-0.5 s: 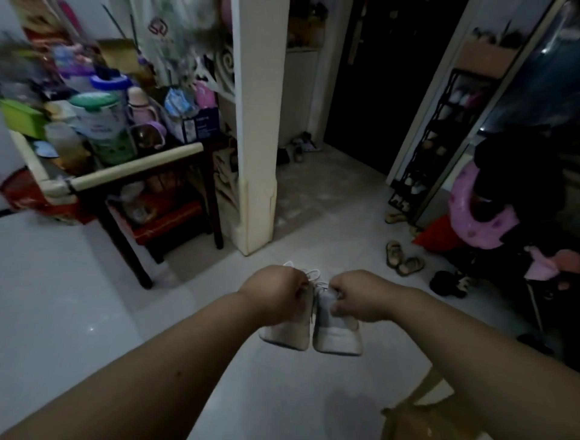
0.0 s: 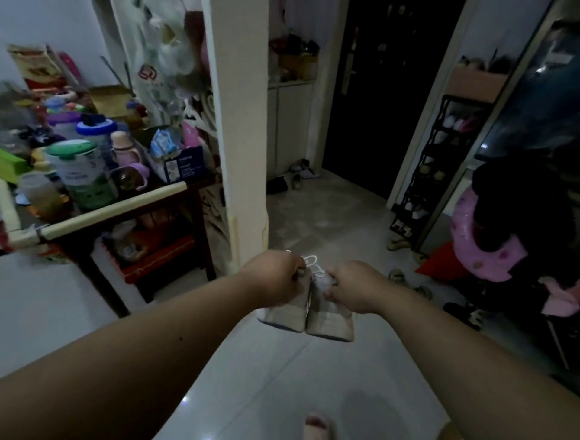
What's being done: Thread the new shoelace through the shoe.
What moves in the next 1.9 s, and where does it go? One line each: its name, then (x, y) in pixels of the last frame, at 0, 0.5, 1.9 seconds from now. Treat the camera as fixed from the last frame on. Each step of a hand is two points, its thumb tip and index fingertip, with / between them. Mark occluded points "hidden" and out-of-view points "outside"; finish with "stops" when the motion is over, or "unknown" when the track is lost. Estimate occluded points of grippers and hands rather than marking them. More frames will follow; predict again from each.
white lace-up sneaker: (286, 299) (382, 184) (425, 129)
white lace-up sneaker: (328, 307) (407, 192) (440, 137)
left hand: (299, 281)/(298, 281) (389, 178)/(385, 181) (425, 131)/(426, 133)
right hand: (327, 289)/(334, 289) (405, 186)/(412, 186) (442, 137)/(440, 137)

